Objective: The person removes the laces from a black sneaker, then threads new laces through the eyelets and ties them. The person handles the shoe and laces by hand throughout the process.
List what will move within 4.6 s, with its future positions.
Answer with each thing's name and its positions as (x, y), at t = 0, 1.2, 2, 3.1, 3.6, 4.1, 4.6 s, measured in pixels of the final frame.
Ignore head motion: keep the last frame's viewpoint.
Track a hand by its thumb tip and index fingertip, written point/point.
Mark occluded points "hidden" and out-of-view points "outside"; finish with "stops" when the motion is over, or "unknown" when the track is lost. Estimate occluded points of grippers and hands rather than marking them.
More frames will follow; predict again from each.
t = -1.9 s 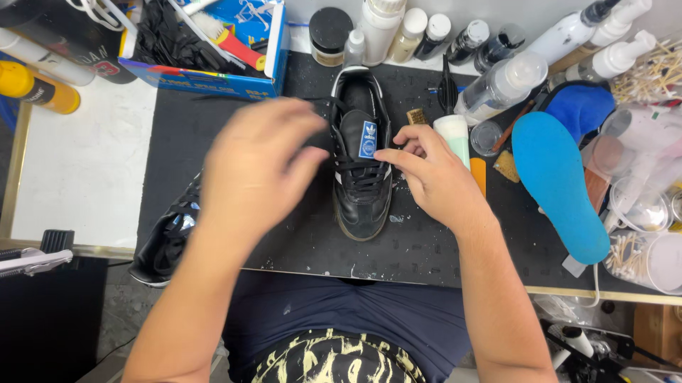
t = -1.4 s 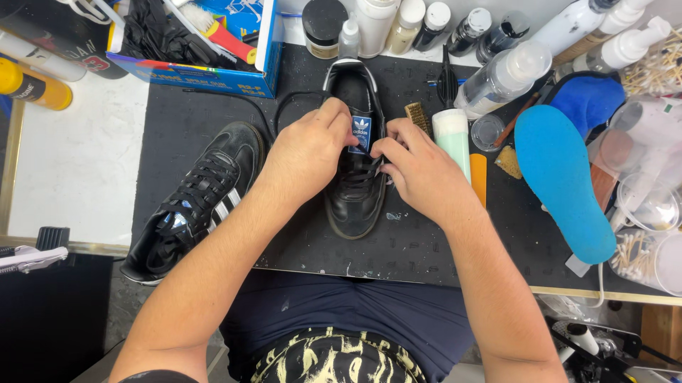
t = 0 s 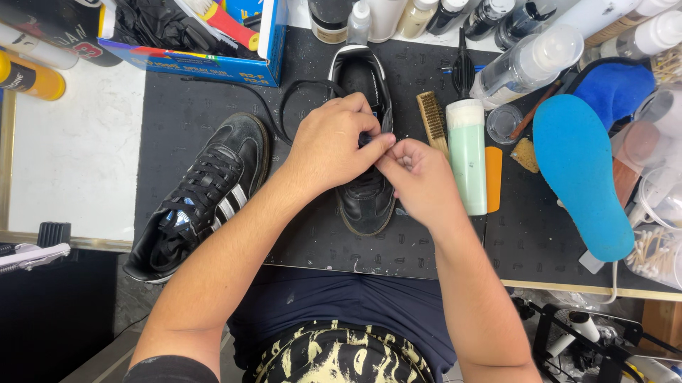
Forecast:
black sneaker with white stripes: (364, 141) (365, 140) (366, 140) (364, 140) (362, 139) (356, 131) (353, 129)
flat black shoelace: (375, 160) (382, 163) (383, 161) (371, 160) (361, 159) stops
left hand: (389, 143)/(373, 142) (373, 154)/(374, 147) (369, 160)/(368, 145) (375, 104)/(354, 104) (372, 89)/(351, 89) (375, 124)/(359, 86) (372, 93)/(366, 96)
right hand: (378, 157)/(385, 169) (394, 164)/(394, 152) (388, 157)/(399, 163) (384, 158)/(387, 158) (380, 166)/(389, 148) (347, 195)/(391, 124) (347, 188)/(394, 127)

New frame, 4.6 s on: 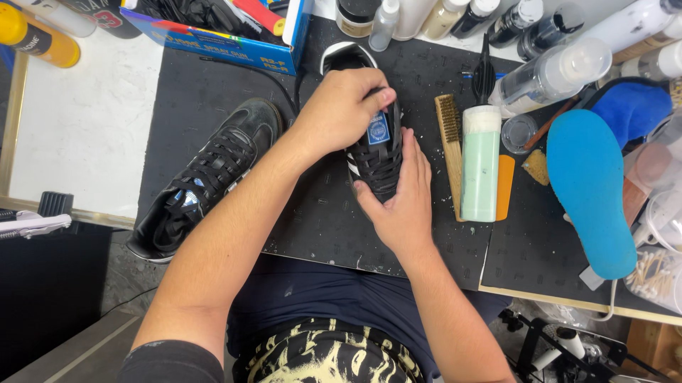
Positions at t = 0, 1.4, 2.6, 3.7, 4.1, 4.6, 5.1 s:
flat black shoelace: (375, 160) (390, 155) (346, 189) (344, 189) (347, 182) (345, 169) (363, 158)
left hand: (394, 97)/(387, 100) (305, 136)/(289, 135) (327, 191)/(327, 176) (357, 172)/(370, 136) (362, 171)/(366, 131) (354, 155)/(351, 141) (364, 152)/(368, 122)
right hand: (358, 190)/(413, 133) (594, 152)/(598, 138) (354, 196)/(348, 178) (352, 176)/(358, 164) (362, 166)/(367, 161) (381, 144)/(377, 133) (375, 157)/(374, 144)

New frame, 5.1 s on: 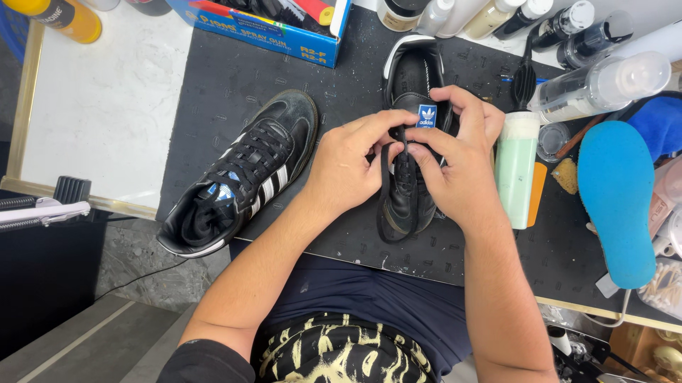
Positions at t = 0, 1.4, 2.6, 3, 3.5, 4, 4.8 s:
flat black shoelace: (396, 152) (484, 164) (437, 148) (429, 143) (426, 138) (433, 138) (431, 141)
left hand: (401, 147)/(411, 115) (394, 142)/(405, 140) (403, 154)/(402, 143) (399, 153)/(403, 143) (396, 143)/(392, 135) (402, 155)/(403, 141) (402, 151)/(406, 139)
right hand: (408, 152)/(409, 138) outside (451, 128)/(461, 123) (444, 116)/(452, 118) (455, 121)/(462, 123) (467, 125)/(473, 125) (481, 124)/(485, 123)

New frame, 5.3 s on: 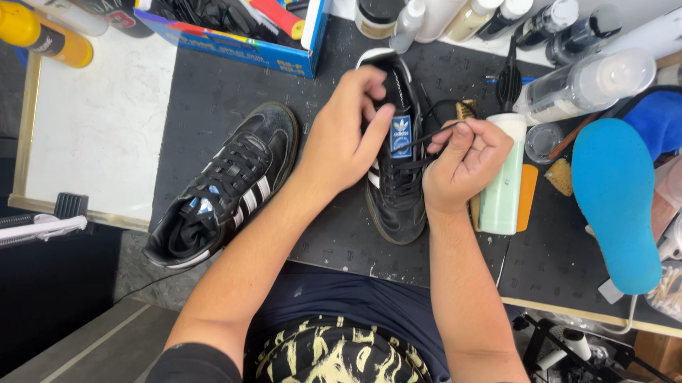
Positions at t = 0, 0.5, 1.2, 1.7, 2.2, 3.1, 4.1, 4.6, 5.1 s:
black sneaker with white stripes: (395, 146) (394, 146) (395, 143) (401, 139) (395, 139) (394, 141) (388, 144) (380, 146) (389, 138)
flat black shoelace: (413, 146) (421, 142) (386, 130) (409, 163) (409, 163) (409, 163) (394, 156) (397, 170) (420, 163)
left hand: (388, 119)/(384, 97) (421, 114)/(398, 116) (340, 32)/(342, 28) (426, 126)/(388, 102) (421, 139)/(406, 134) (382, 141)/(380, 110) (394, 142)/(382, 131) (412, 139)/(406, 101) (411, 132)/(416, 109)
right hand: (465, 124)/(474, 122) (478, 122)/(483, 122) (449, 174)/(451, 140) (377, 209)/(439, 140) (373, 199)/(445, 135) (412, 175)/(433, 130) (390, 162)/(395, 161) (377, 199)/(417, 130) (431, 175)/(430, 158)

